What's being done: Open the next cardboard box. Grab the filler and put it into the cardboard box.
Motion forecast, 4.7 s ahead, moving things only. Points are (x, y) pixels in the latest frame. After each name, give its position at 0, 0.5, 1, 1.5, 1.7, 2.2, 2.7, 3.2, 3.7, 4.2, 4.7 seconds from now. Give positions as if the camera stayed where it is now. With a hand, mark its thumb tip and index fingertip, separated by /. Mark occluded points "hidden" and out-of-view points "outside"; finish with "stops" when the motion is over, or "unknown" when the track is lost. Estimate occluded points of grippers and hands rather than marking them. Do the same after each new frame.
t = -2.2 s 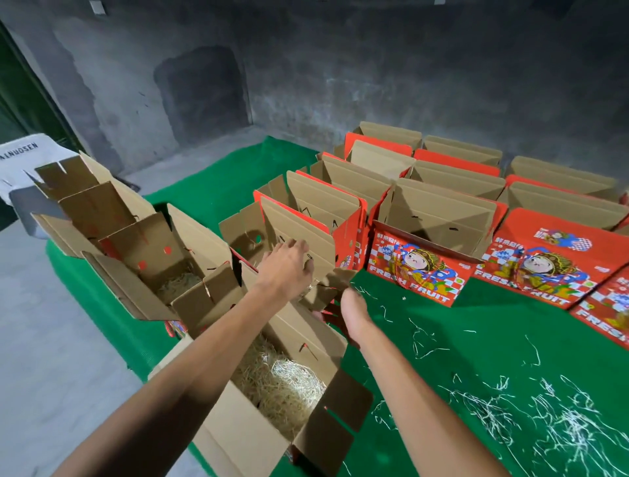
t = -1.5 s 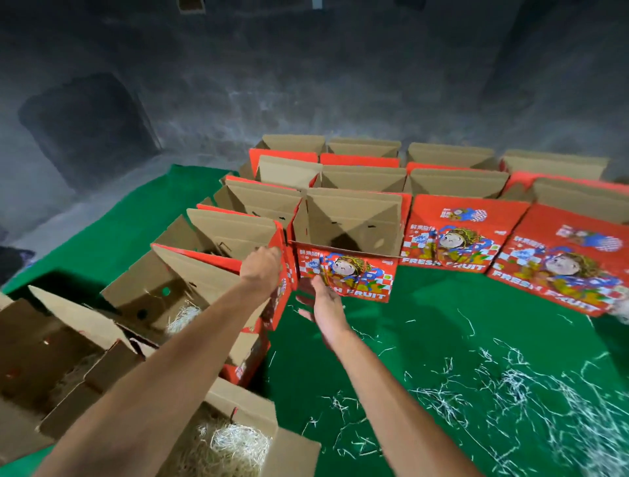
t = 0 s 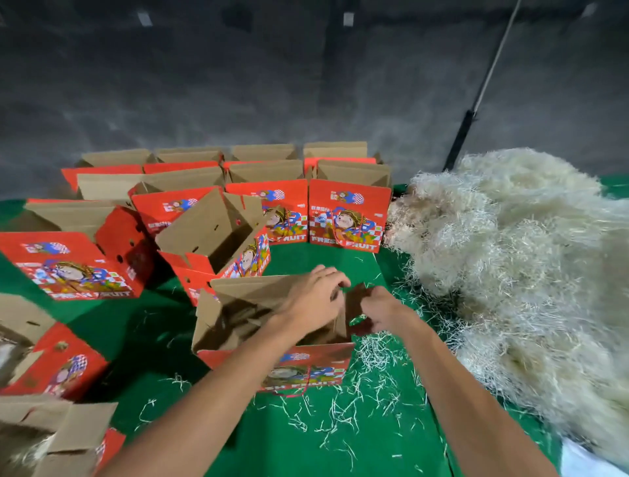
red fruit box with cord handle: (275, 332) (336, 358) stops
bunch of shredded paper filler: hidden hidden hidden hidden hidden (625, 245) (456, 205) (417, 232) (350, 298) (334, 299) (328, 290)
left hand: (341, 292)/(349, 283) (432, 297)/(402, 308) (473, 268)/(467, 270) (556, 265)/(562, 259) (620, 276)/(627, 276) (592, 248)/(580, 257) (417, 218)/(430, 248) (353, 227)/(388, 234) (334, 280)/(317, 275) (254, 255)/(244, 277) (285, 250)/(284, 264)
right hand: (362, 308)/(359, 306) (452, 318)/(444, 320) (500, 246)/(531, 223) (588, 215)/(628, 195) outside outside (489, 155)/(473, 157) (470, 196)/(461, 199) (358, 275)/(364, 286) (403, 266)/(386, 287) (367, 271)/(357, 288)

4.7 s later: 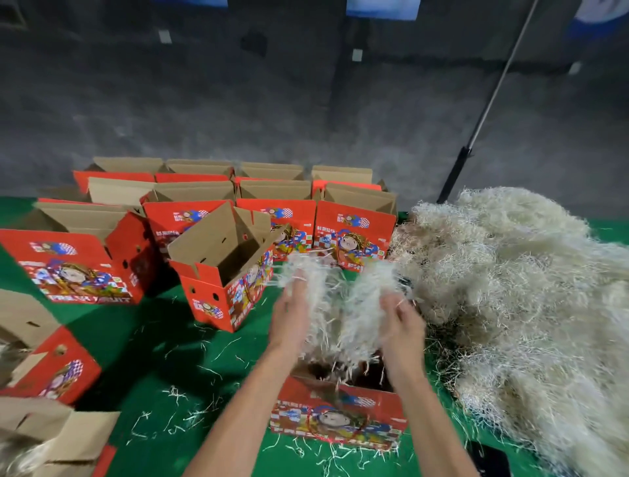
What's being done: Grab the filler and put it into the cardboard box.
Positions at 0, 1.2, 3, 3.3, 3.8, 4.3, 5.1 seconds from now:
bunch of shredded paper filler: (341, 310) (339, 326) (351, 324) (342, 341) (353, 317) (339, 318) (357, 330)
left hand: (304, 268)/(296, 281) (296, 273)/(289, 292) (329, 328)/(335, 337) (346, 290)/(321, 312) (365, 235)/(336, 248) (344, 206)/(309, 217) unknown
right hand: (381, 294)/(370, 310) (382, 290)/(401, 288) (379, 262)/(366, 263) (357, 303)/(351, 301) (370, 310)/(355, 312) (373, 357)/(368, 355) (353, 230)/(373, 259)

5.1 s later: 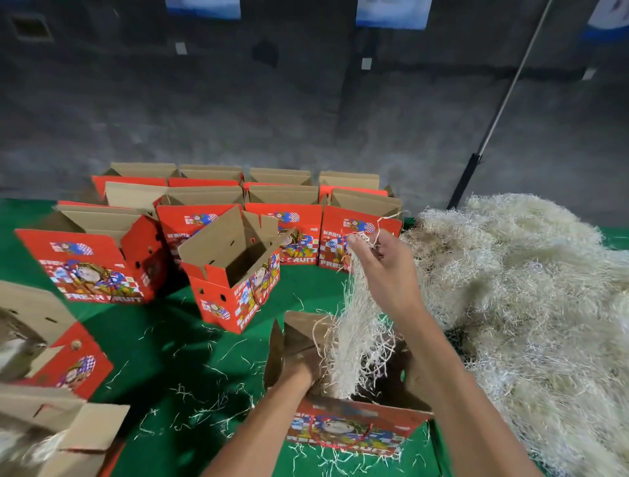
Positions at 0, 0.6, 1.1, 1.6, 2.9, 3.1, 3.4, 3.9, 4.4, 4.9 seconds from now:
bunch of shredded paper filler: (356, 329) (349, 328) (353, 352) (344, 349) (351, 327) (356, 324) (349, 344) (344, 333) (352, 345) (348, 351)
right hand: (353, 233)/(372, 261) (385, 187)/(385, 212) (349, 298)/(344, 298) (358, 342)/(350, 330) (363, 316)/(367, 310) (401, 321)/(421, 310) (372, 315)/(352, 326) (348, 333)/(364, 354) (393, 338)/(408, 331) (412, 331)/(410, 347)

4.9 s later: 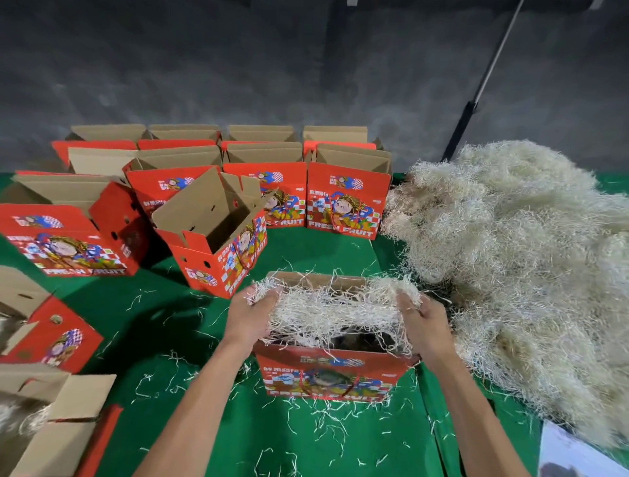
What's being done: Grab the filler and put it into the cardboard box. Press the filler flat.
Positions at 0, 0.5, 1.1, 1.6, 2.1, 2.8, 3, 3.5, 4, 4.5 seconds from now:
bunch of shredded paper filler: (334, 310) (358, 310) (335, 307) (332, 312) (330, 312) (332, 334) (332, 334) (329, 353) (329, 364) (327, 363)
left hand: (277, 289)/(255, 284) (320, 288)/(313, 285) (323, 282)/(308, 277) (305, 296)/(294, 287) (285, 290)/(280, 292) (297, 314)/(300, 300) (312, 327)/(315, 315) (316, 377)/(307, 386) (301, 373)/(322, 372) (293, 364)/(295, 363)
right hand: (398, 286)/(397, 302) (373, 284)/(381, 277) (355, 286)/(356, 280) (361, 286)/(376, 281) (376, 279)/(384, 286) (373, 299)/(367, 287) (365, 310)/(355, 303) (367, 360)/(348, 342) (355, 357)/(343, 348) (355, 362)/(358, 363)

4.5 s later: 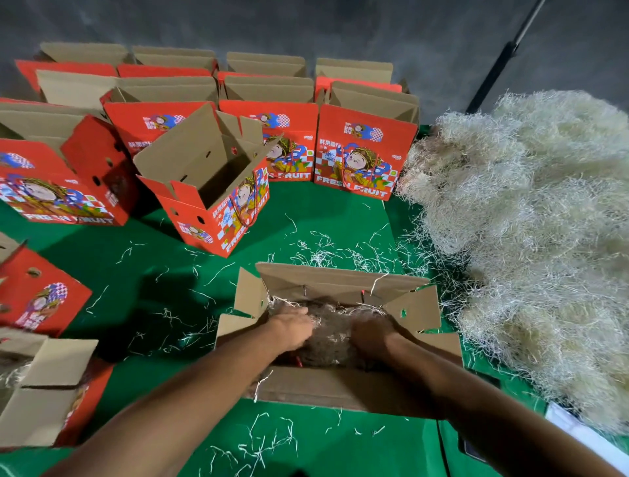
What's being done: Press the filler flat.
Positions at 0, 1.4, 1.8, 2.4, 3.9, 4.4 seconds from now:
left hand: (293, 332)/(295, 331) (288, 323)/(296, 317) (279, 327)/(286, 315) (310, 331)/(314, 334) (279, 339)/(285, 323) (280, 337)/(284, 330)
right hand: (359, 335)/(361, 335) (322, 339)/(299, 328) (343, 340)/(336, 322) (344, 314)/(341, 311) (348, 349)/(355, 327) (362, 344)/(361, 335)

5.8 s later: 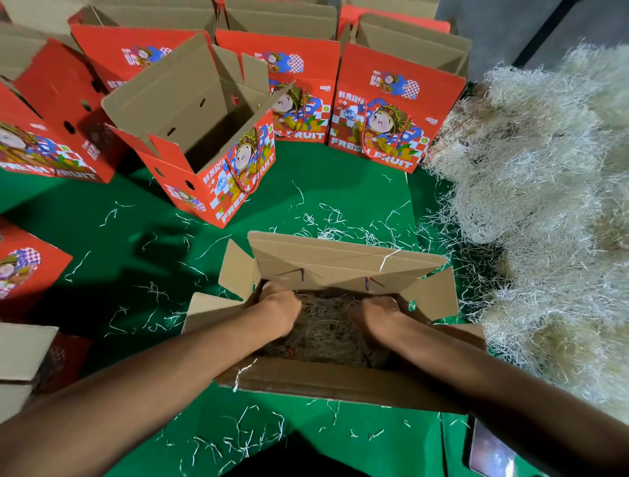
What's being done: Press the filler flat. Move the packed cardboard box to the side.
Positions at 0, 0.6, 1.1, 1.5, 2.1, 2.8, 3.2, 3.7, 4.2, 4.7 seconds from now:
red fruit box with cord handle: (336, 321) (336, 321) (336, 321) (336, 321) (336, 321) (354, 305) (362, 337) (325, 327) (172, 305) (54, 287)
bunch of shredded paper filler: (326, 329) (326, 330) (325, 331) (325, 325) (327, 330) (391, 329) (391, 329) hidden hidden hidden
left hand: (281, 315)/(283, 309) (298, 329)/(300, 327) (284, 313)/(286, 310) (295, 355)/(289, 355) (290, 322)/(293, 318) (373, 264)/(369, 271) (462, 389)/(427, 323) (371, 328)/(355, 338) (189, 311)/(194, 307) (57, 295)/(71, 285)
right hand: (362, 326)/(361, 322) (345, 348)/(341, 339) (357, 317)/(354, 313) (340, 355)/(332, 352) (352, 330)/(351, 320) (390, 275)/(386, 277) (427, 254)/(458, 237) (402, 247)/(414, 249) (269, 231)/(287, 230) (163, 216)/(186, 212)

